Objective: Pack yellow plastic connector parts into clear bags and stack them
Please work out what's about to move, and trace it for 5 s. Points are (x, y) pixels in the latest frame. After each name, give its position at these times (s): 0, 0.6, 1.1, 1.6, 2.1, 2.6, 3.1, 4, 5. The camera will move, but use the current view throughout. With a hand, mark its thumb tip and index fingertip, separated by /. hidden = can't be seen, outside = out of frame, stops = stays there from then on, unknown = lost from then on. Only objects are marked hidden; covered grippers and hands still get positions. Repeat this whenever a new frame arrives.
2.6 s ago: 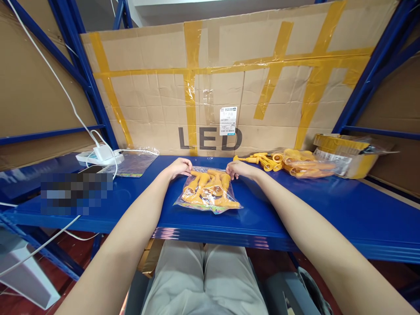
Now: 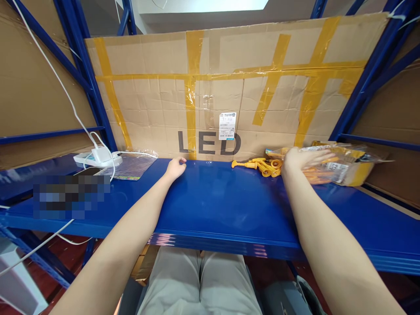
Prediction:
clear bag with colorful header: (134, 165) (134, 165) (139, 165) (158, 166) (159, 167) (178, 169) (178, 169) (186, 169) (182, 167)
yellow T-shaped plastic connector: (245, 164) (245, 164) (245, 164) (242, 165) (239, 166) (238, 167) (236, 174) (233, 180) (229, 174)
left hand: (183, 166)/(187, 163) (168, 170)/(154, 161) (170, 169)/(161, 164) (186, 170)/(181, 170) (185, 172)/(179, 170) (188, 169)/(184, 172) (185, 169)/(182, 169) (189, 168)/(184, 175) (189, 171)/(183, 170)
right hand: (296, 149)/(317, 136) (245, 171)/(245, 161) (245, 169)/(245, 160) (245, 169)/(243, 165) (246, 170)/(241, 169) (244, 171)/(239, 170) (238, 170)/(237, 173) (229, 173)/(230, 176) (233, 175)/(227, 171)

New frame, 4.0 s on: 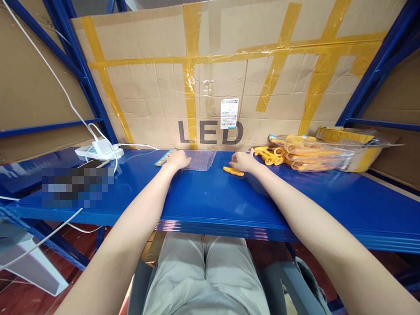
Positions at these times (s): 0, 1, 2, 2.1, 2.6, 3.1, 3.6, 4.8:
clear bag with colorful header: (188, 159) (184, 157) (188, 158) (188, 159) (176, 161) (176, 163) (184, 159) (190, 158)
yellow T-shaped plastic connector: (235, 169) (231, 163) (233, 156) (233, 157) (237, 166) (238, 165) (231, 162) (220, 159)
left hand: (190, 159)/(186, 165) (191, 162)/(185, 161) (191, 160)/(186, 165) (191, 160)/(186, 164) (193, 160)/(184, 161) (207, 164)/(193, 163) (206, 166)/(198, 161) (208, 165)/(207, 167)
right hand: (231, 163)/(232, 165) (235, 164)/(229, 161) (237, 159)/(237, 159) (236, 160)/(236, 160) (238, 164)/(233, 162) (244, 164)/(235, 162) (241, 167)/(241, 164) (227, 163)/(225, 160)

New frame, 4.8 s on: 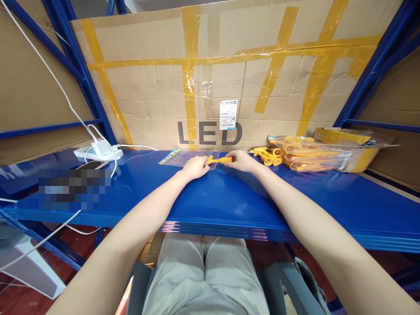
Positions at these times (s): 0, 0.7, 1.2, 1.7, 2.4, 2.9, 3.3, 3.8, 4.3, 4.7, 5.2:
clear bag with colorful header: (190, 158) (201, 161) (211, 161) (221, 165) (222, 164) (219, 164) (196, 162) stops
yellow T-shaped plastic connector: (219, 160) (213, 164) (211, 164) (207, 165) (204, 167) (202, 169) (188, 168) stops
yellow T-shaped plastic connector: hidden hidden hidden hidden hidden (260, 152) (260, 151) (260, 151) (254, 153) (246, 156) (244, 158)
left hand: (207, 166)/(206, 168) (179, 153)/(172, 156) (187, 153)/(186, 160) (194, 153)/(195, 162) (199, 150)/(201, 160) (198, 152)/(198, 163) (184, 158)/(181, 160) (189, 159)/(188, 167) stops
right hand: (226, 164)/(225, 161) (220, 167)/(219, 167) (219, 168)/(219, 167) (215, 170)/(214, 166) (215, 172)/(210, 165) (214, 172)/(209, 164) (245, 154)/(243, 148) (255, 161)/(258, 154) (256, 161)/(254, 158) (246, 162)/(247, 158) (245, 164)/(244, 162)

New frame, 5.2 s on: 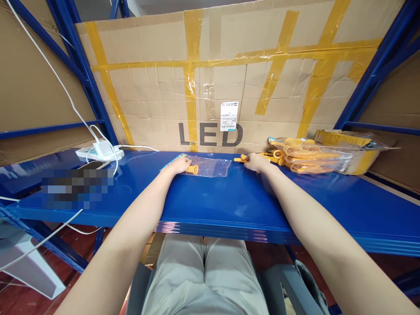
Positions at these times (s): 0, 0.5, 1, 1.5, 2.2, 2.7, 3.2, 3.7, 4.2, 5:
clear bag with colorful header: (198, 166) (199, 166) (197, 165) (202, 167) (209, 168) (211, 169) (212, 170) (211, 169) (211, 167) (193, 161)
yellow T-shaped plastic connector: (244, 159) (253, 155) (227, 164) (220, 164) (215, 168) (220, 165) (212, 166) (206, 163) (207, 161) (199, 160)
left hand: (191, 160)/(190, 168) (190, 160)/(190, 168) (189, 160)/(189, 167) (199, 160)/(200, 164) (207, 162)/(206, 160) (208, 165)/(206, 160) (207, 162)/(207, 160) (193, 147)/(199, 155) (201, 155)/(201, 157) (181, 157)/(182, 156)
right hand: (245, 165)/(245, 163) (254, 152)/(253, 155) (229, 168)/(229, 166) (221, 166)/(221, 166) (216, 169)/(215, 167) (225, 171)/(229, 168) (217, 172)/(213, 165) (215, 169)/(212, 162) (217, 167)/(215, 161) (252, 162)/(253, 158)

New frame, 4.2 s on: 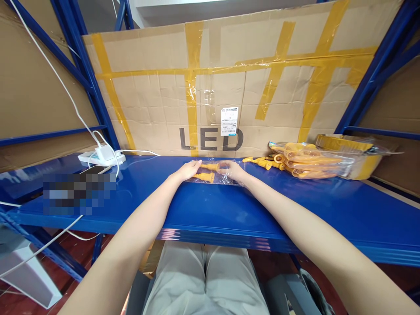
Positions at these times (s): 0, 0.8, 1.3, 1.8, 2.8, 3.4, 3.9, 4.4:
clear bag with colorful header: (212, 171) (194, 166) (195, 167) (205, 169) (203, 169) stops
yellow T-shaped plastic connector: (255, 161) (252, 160) (245, 156) (234, 163) (233, 161) (223, 170) stops
left hand: (201, 160)/(201, 162) (182, 162)/(183, 160) (185, 163)/(187, 161) (194, 166)/(196, 163) (193, 166)/(196, 164) (196, 163)/(194, 161) (196, 164)/(195, 161) (197, 164)/(198, 165)
right hand: (217, 171)/(216, 166) (254, 166)/(254, 162) (243, 160)/(244, 158) (231, 161)/(235, 155) (235, 153)/(238, 155) (231, 169)/(238, 174) (231, 174)/(231, 173) (231, 172)/(231, 171)

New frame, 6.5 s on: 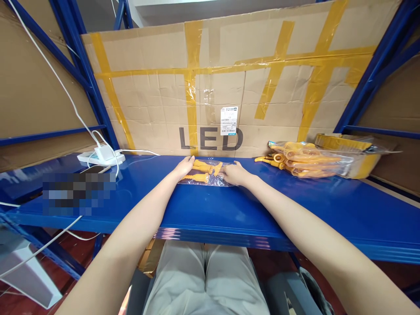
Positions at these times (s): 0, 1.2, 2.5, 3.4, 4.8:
clear bag with colorful header: (207, 172) (210, 172) (210, 169) (196, 165) (197, 166)
yellow T-shaped plastic connector: (216, 169) (212, 168) (215, 167) (205, 163) (205, 163)
right hand: (220, 174)/(219, 177) (214, 175)/(218, 169) (219, 173)/(222, 167) (262, 159)/(265, 152) (259, 164)/(268, 160)

